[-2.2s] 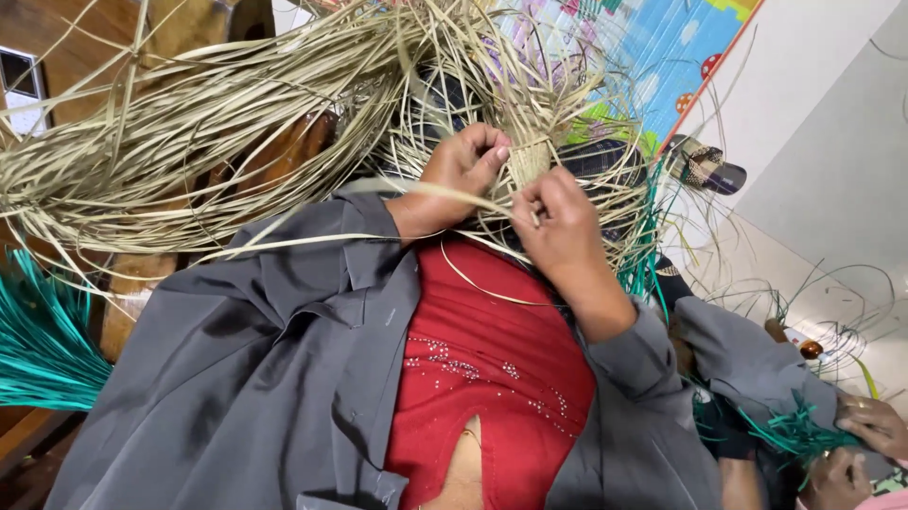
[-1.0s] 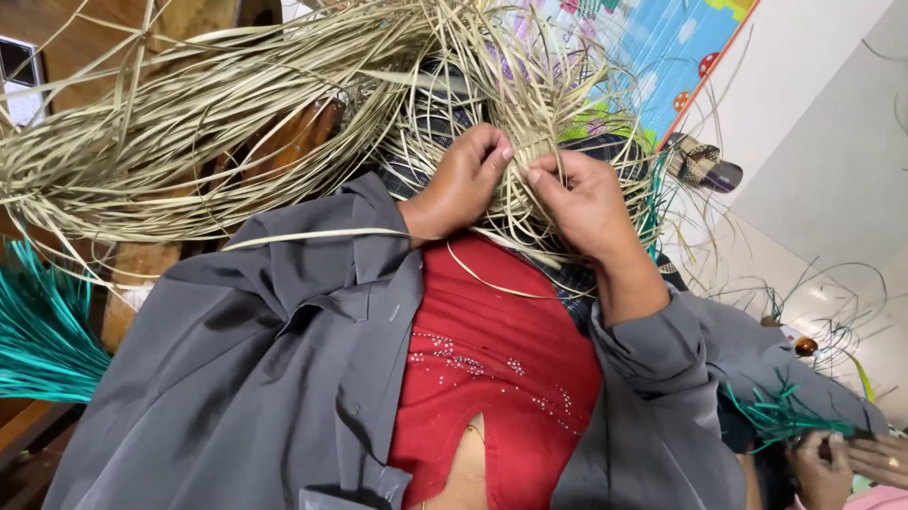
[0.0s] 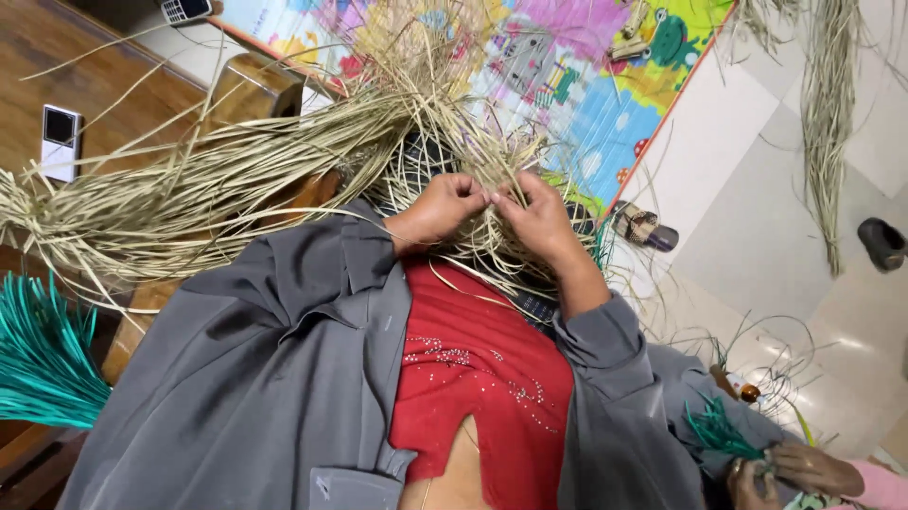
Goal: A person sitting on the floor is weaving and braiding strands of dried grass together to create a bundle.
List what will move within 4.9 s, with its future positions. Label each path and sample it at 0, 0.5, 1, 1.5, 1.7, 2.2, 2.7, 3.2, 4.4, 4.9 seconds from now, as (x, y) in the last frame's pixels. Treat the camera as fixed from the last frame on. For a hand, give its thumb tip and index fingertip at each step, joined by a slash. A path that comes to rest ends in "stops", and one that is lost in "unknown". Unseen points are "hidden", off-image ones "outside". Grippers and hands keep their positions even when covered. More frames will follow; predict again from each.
partly woven dried grass piece: (492, 191) (495, 201) (481, 210) (490, 218) (484, 218) (479, 220) (478, 212) (474, 216) (481, 215) (482, 216)
left hand: (484, 199)/(482, 204) (483, 200)/(478, 204) (474, 203)/(468, 208) (474, 219)/(475, 220) (469, 211)/(466, 217) (465, 208)/(466, 208) (462, 197)/(459, 197) (467, 206)/(471, 209) (469, 213)/(467, 216) (465, 203)/(469, 199)
right hand: (491, 201)/(496, 194) (509, 209)/(510, 207) (487, 221)/(488, 217) (493, 188)/(495, 186) (488, 207)/(504, 216) (483, 207)/(482, 200) (485, 219)/(494, 213) (482, 222)/(488, 218) (479, 206)/(497, 218) (497, 213)/(503, 206)

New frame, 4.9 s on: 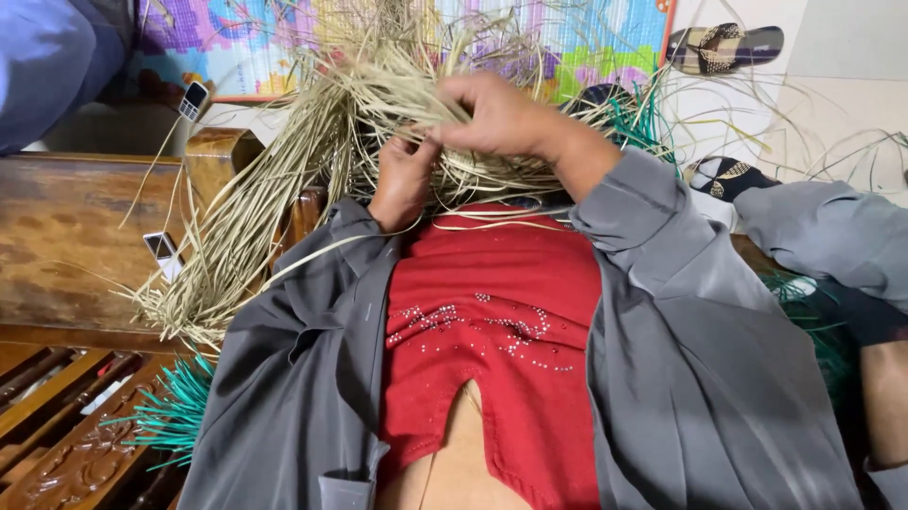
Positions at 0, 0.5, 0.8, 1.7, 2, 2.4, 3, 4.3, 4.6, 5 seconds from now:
left hand: (436, 139)/(439, 132) (440, 134)/(445, 139) (451, 142)/(455, 155) (435, 135)/(439, 131) (436, 134)/(441, 133) (441, 135)/(441, 137) (440, 135)/(440, 131) stops
right hand: (446, 136)/(448, 124) (465, 145)/(463, 133) (438, 126)/(441, 131) (454, 145)/(455, 135) (463, 137)/(468, 131) (458, 132)/(460, 133) (458, 141)/(461, 142) (449, 131)/(449, 123) (447, 115)/(460, 109) (458, 130)/(460, 126)

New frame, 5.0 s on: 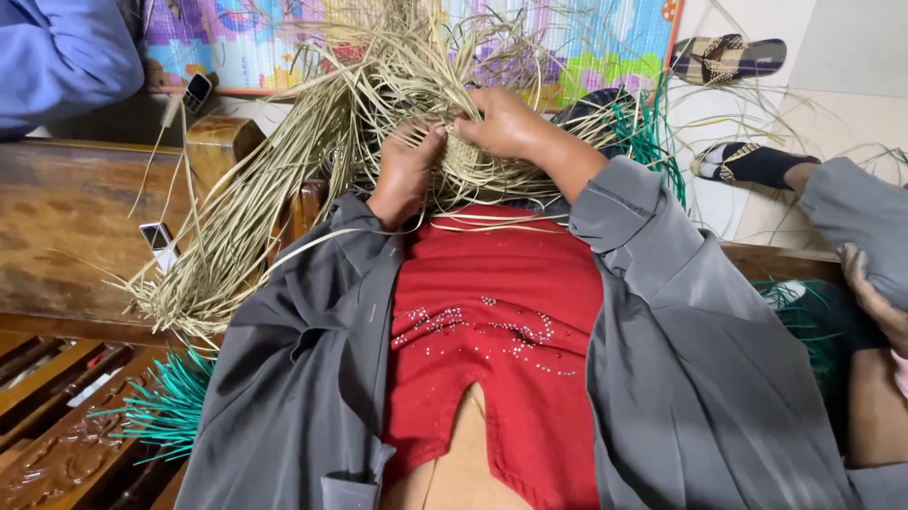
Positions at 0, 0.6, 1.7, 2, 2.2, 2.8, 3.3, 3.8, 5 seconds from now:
right hand: (460, 130)/(462, 127) (435, 119)/(441, 122) (451, 113)/(455, 110) (460, 129)/(461, 124) (458, 135)/(464, 133) outside (447, 115)/(435, 109) (449, 125)/(447, 116) (451, 137)/(450, 126)

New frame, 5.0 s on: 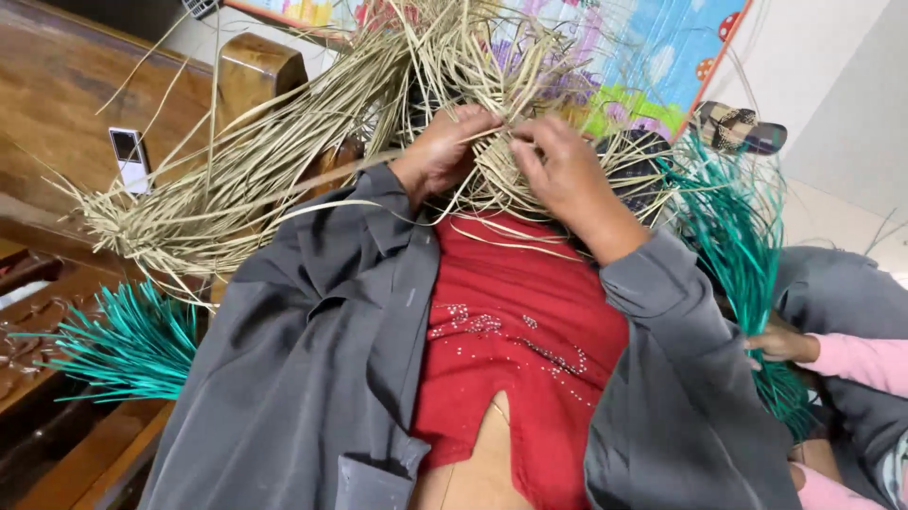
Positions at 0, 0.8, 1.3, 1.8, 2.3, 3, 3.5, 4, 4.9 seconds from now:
partly woven dried grass piece: (497, 150) (499, 154) (493, 152) (488, 151) (487, 147) (497, 153) (483, 163) (484, 161) (488, 141)
left hand: (496, 116)/(491, 127) (486, 147)/(474, 158) (480, 148)/(480, 137) (467, 153)/(454, 151) (462, 157)/(464, 168) (476, 159)/(483, 157) (470, 159)/(477, 157) (470, 163)/(480, 157) (466, 150)/(478, 144)
right hand: (514, 144)/(514, 133) (512, 161)/(514, 162) (506, 160)/(509, 161) (507, 157)/(510, 160) (506, 154)/(508, 157) (503, 161)/(515, 147) (480, 155)/(472, 143) (470, 144)/(474, 149) (485, 165)/(487, 162)

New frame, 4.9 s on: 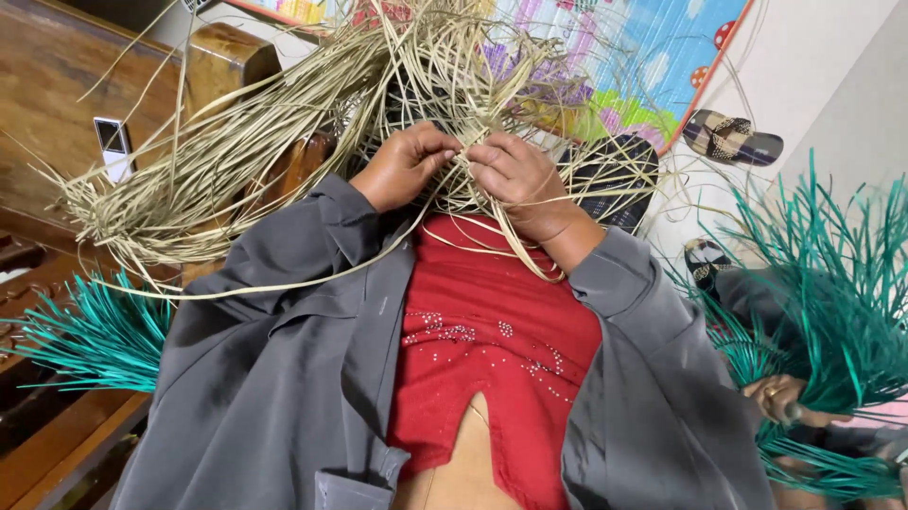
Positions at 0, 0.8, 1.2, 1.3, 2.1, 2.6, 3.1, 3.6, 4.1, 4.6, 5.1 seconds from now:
left hand: (450, 154)/(463, 148) (446, 164)/(454, 150) (450, 150)/(452, 149) (453, 149)/(449, 149) (463, 152)/(463, 152) (463, 157)/(464, 157) (460, 143)/(462, 149) (469, 158)/(467, 162) (471, 154)/(473, 154) stops
right hand: (469, 171)/(471, 168) (467, 165)/(470, 165) (463, 172)/(468, 169) (463, 172)/(468, 169) (469, 166)/(469, 155) (464, 141)/(472, 138) (470, 164)/(468, 162) (464, 134)/(456, 121) (470, 146)/(468, 137) (475, 152)/(477, 150) (487, 124)/(476, 135)

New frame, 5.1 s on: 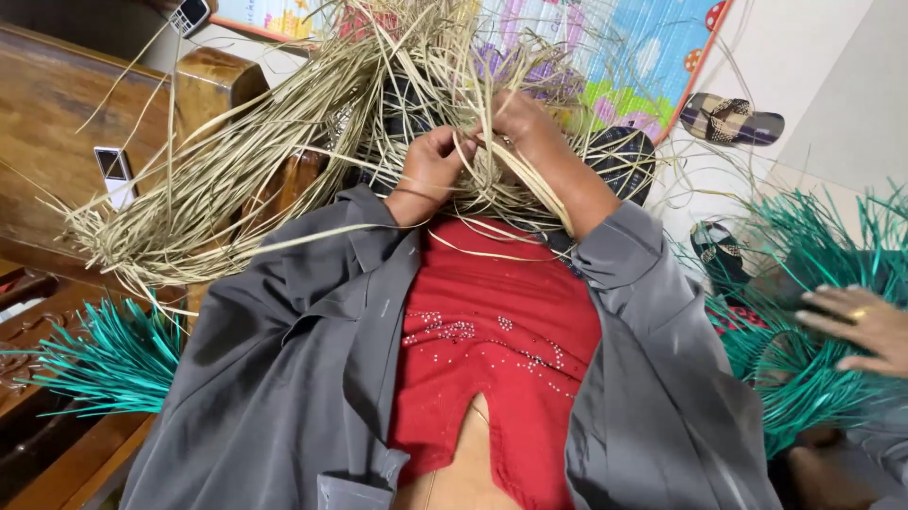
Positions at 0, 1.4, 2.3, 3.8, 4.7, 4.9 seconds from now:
left hand: (474, 146)/(474, 148) (483, 150)/(476, 154) (479, 152)/(484, 137) (487, 158)/(495, 149) (479, 149)/(479, 145) (472, 140)/(476, 139)

